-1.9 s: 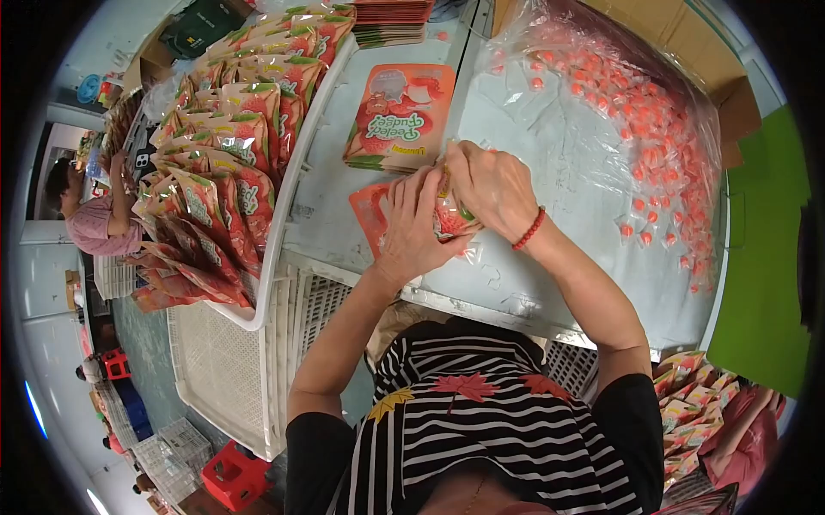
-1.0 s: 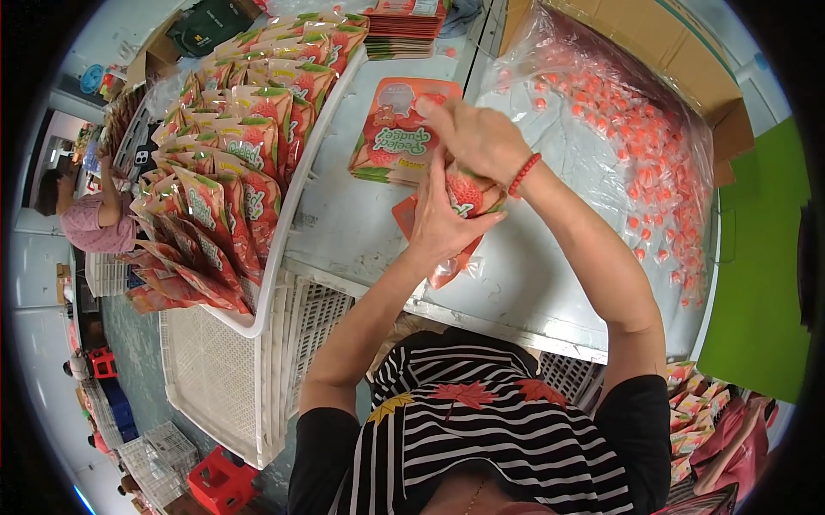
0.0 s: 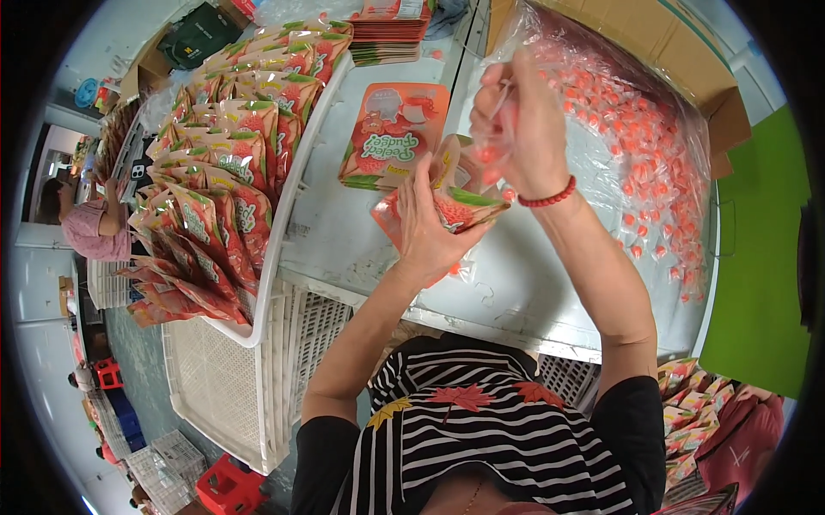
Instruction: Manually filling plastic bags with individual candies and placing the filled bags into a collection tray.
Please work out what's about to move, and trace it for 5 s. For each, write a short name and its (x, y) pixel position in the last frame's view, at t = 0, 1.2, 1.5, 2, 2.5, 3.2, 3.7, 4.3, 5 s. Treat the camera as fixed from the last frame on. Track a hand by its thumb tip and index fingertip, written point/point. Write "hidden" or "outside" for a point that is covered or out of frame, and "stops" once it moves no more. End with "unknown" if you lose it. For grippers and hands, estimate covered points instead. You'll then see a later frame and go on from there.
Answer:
orange printed candy pouch: (449, 206) (316, 229) (323, 227) (404, 208) (419, 195) (373, 191) (326, 234) (383, 230) (435, 215)
bunch of wrapped red candies: (456, 268) (435, 243) (450, 234) (472, 248) (472, 248) (472, 248) (472, 248) (464, 234) hidden
left hand: (485, 222)/(429, 155) (359, 238)/(276, 210) (368, 236)/(280, 207) (447, 233)/(368, 178) (463, 209)/(398, 163) (425, 208)/(317, 168) (372, 243)/(279, 218) (423, 246)/(328, 214) (489, 224)/(422, 172)
right hand: (522, 48)/(489, 79) (433, 239)/(428, 196) (416, 253)/(418, 210) (474, 172)/(478, 184) (461, 132)/(456, 138) (523, 244)/(542, 204) (551, 309)/(586, 269) (451, 240)/(456, 222) (467, 146)/(484, 154)

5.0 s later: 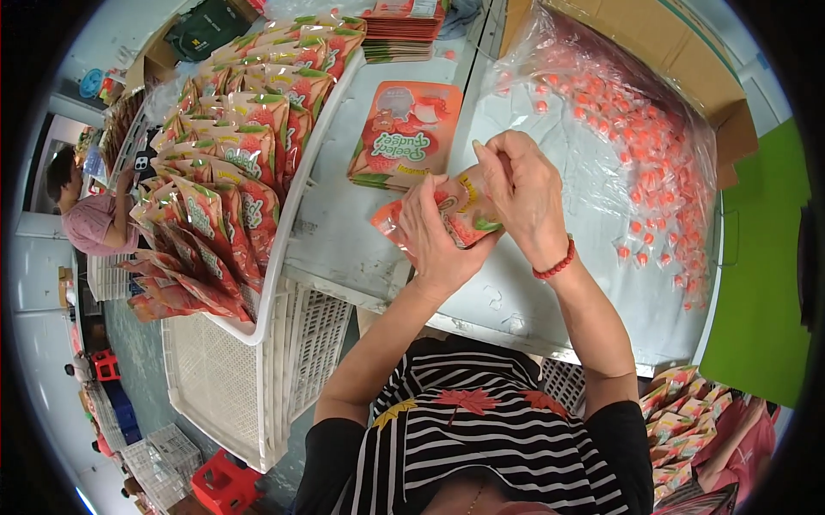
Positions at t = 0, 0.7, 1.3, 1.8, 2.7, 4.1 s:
orange printed candy pouch: (445, 216) (423, 226) (425, 182) (439, 192) (400, 298) (393, 238)
left hand: (497, 227)/(433, 173) (504, 225)/(445, 169) (486, 208)/(385, 152) (489, 227)/(390, 169) (381, 330)/(390, 223) (373, 207)/(375, 205)
right hand: (480, 149)/(496, 157) (437, 160)/(453, 161) (545, 134)/(548, 115) (521, 195)/(524, 186) (435, 325)/(435, 311) (412, 222)/(431, 211)

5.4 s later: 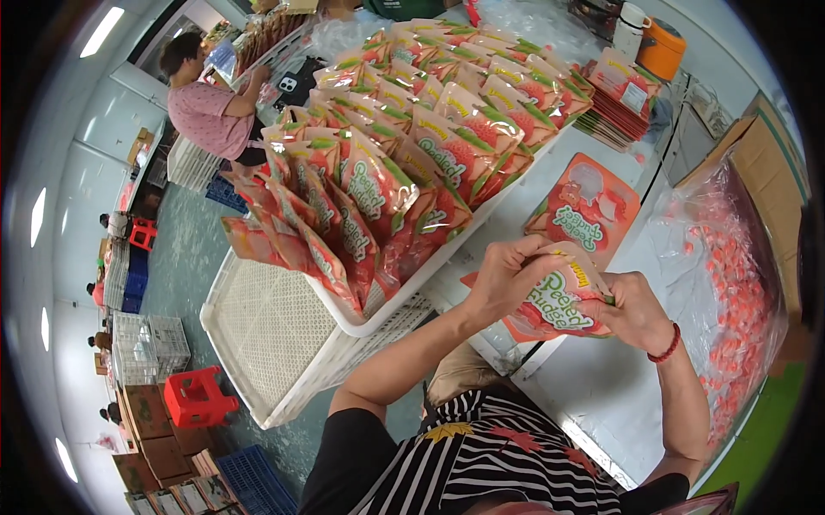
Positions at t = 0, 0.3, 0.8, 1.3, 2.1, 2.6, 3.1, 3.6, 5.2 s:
orange printed candy pouch: (552, 296) (595, 257) (642, 238) (620, 90) (394, 34) (391, 104) hidden hidden hidden
orange printed candy pouch: (584, 210) (584, 210) (584, 210) (584, 210) (584, 210) (584, 210) (584, 210) (587, 217) (608, 290)
left hand: (559, 264)/(564, 252) (523, 178)/(529, 119) (504, 132)/(484, 123) (390, 95)/(398, 84) (358, 116)/(373, 117) (352, 118)/(365, 116) (367, 86)/(377, 71) (569, 255)/(576, 235) (616, 348)/(636, 331)
right hand: (578, 305)/(578, 295) (617, 280)/(615, 270) (659, 262)/(657, 254) (660, 102)/(651, 93) (406, 30)/(408, 29) (400, 109)/(401, 102) (505, 80)/(502, 78) (619, 295)/(617, 287) (622, 351)/(632, 347)

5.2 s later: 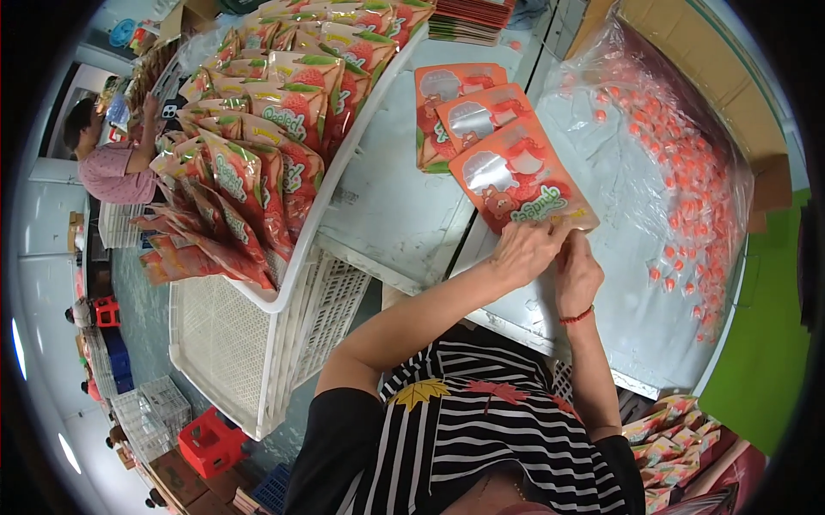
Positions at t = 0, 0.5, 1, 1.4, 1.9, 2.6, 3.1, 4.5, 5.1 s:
orange printed candy pouch: (522, 184) (552, 214) (545, 247) (556, 240) (490, 169) (473, 229) (434, 246) (415, 233) (415, 235)
orange printed candy pouch: (483, 118) (463, 125) stops
left hand: (551, 241)/(567, 216) (590, 286)/(605, 266) (555, 326)/(611, 261) (580, 277)/(611, 252) (520, 179)/(539, 135) (503, 240)/(502, 175) (466, 252)/(449, 196) (445, 234)/(421, 180) (441, 237)/(418, 186)
right hand: (559, 242)/(569, 235) (604, 260)/(592, 241) (587, 237)/(569, 224) (581, 267)/(572, 252) (667, 166)/(683, 162) (648, 224)/(648, 206) (651, 204)/(630, 189) (614, 145)/(616, 134) (580, 156)/(578, 138)

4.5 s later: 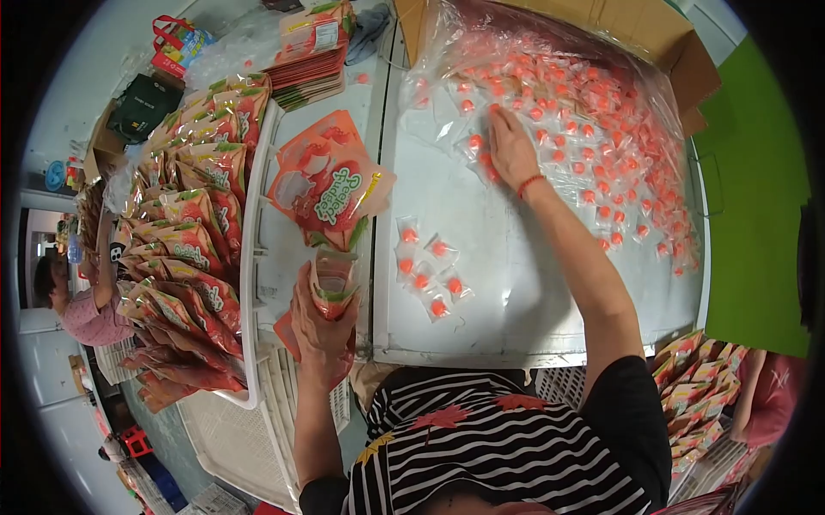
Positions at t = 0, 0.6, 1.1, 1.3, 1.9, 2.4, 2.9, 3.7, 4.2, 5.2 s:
orange printed candy pouch: (325, 309) (326, 311) (321, 305) (321, 302) (327, 308) (327, 301) (327, 297) (329, 314) (333, 309) (369, 265)
bunch of wrapped red candies: (427, 270) (427, 270) (427, 270) (427, 270) (427, 270) (427, 270) (427, 270) (427, 270) (421, 266) (422, 309)
left hand: (353, 298)/(307, 262) (352, 301)/(307, 268) (345, 296)/(301, 264) (345, 292)/(300, 260) (355, 297)/(309, 262) (351, 291)/(308, 258) (351, 290)/(310, 255) (356, 309)/(306, 274) (376, 307)/(326, 272) (420, 266)/(372, 214)
right hand: (495, 126)/(493, 113) (458, 159)/(452, 140) (480, 173)/(471, 147) (439, 223)/(434, 194) (540, 116)/(543, 105) (596, 130)/(579, 122) (477, 168)/(487, 148) (498, 217)/(503, 188) (448, 250)/(437, 217) (422, 235)/(415, 206)

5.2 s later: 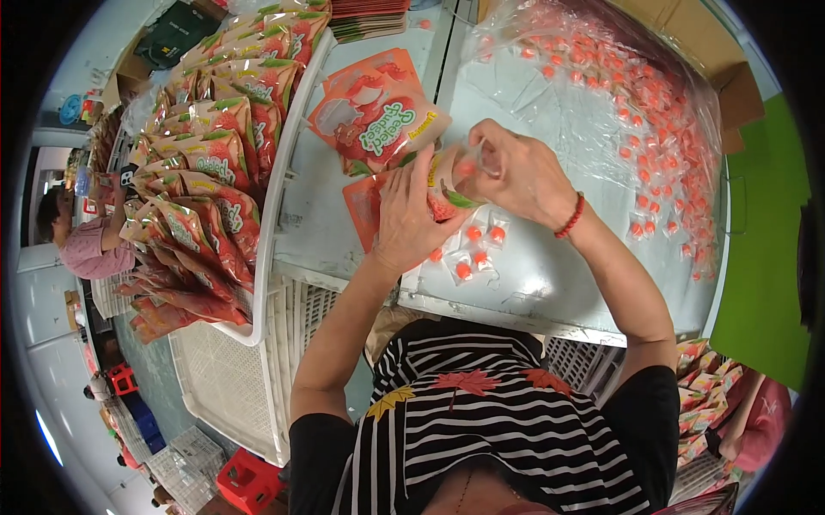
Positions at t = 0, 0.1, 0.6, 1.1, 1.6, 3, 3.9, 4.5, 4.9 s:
orange printed candy pouch: (415, 200) (415, 201) (434, 202) (372, 211) (395, 211) (359, 217) (349, 220) (352, 219) (396, 207)
bunch of wrapped red candies: (474, 242) (474, 242) (474, 242) (462, 216) (501, 182) (442, 212) (442, 223) (426, 235) (488, 165)
left hand: (466, 210)/(431, 146) (465, 212)/(426, 145) (473, 217)/(424, 147) (409, 212)/(322, 171) (436, 223)/(390, 166) (395, 220)/(307, 189) (387, 223)/(302, 193) (389, 223)/(304, 190) (440, 220)/(370, 167)
right hand: (479, 176)/(477, 146) (481, 171)/(483, 150) (505, 122)/(475, 140) (442, 267)/(440, 217) (486, 167)/(491, 183) (422, 213)/(436, 163) (415, 266)/(419, 211) (408, 254)/(414, 211) (475, 164)/(476, 157)

